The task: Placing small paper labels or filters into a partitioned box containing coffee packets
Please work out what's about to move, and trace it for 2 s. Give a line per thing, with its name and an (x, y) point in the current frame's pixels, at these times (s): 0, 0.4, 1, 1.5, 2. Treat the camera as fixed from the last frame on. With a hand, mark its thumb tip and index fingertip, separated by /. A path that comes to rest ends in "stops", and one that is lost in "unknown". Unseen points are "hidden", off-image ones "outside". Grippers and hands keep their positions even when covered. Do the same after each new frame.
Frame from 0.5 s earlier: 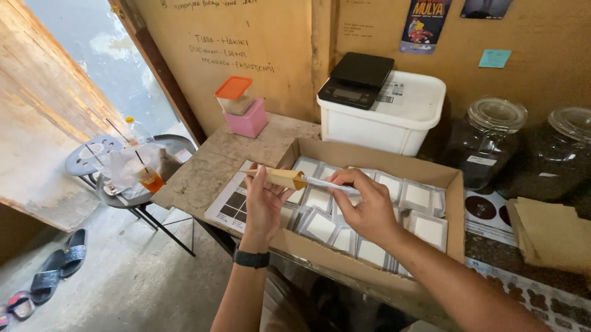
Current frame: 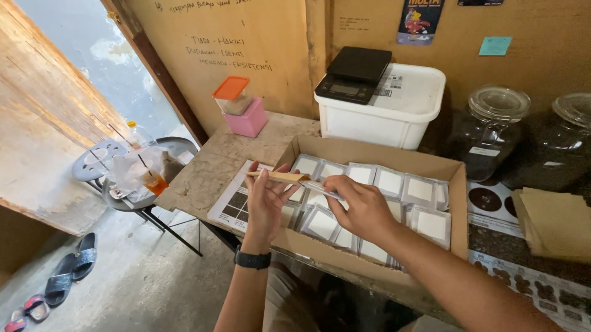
brown kraft paper pouch: (282, 177) (283, 179) (282, 193) stops
white drip coffee filter packet: (322, 189) (323, 190) (316, 202) (314, 207) (307, 204)
left hand: (263, 170)/(259, 162) (277, 178)/(262, 160) (269, 195)/(260, 177) (266, 195)/(269, 177) (265, 193)/(271, 177)
right hand: (331, 194)/(326, 194) (330, 192)/(324, 190) (322, 205)/(313, 200) (324, 203)/(315, 202) (316, 206)/(314, 198)

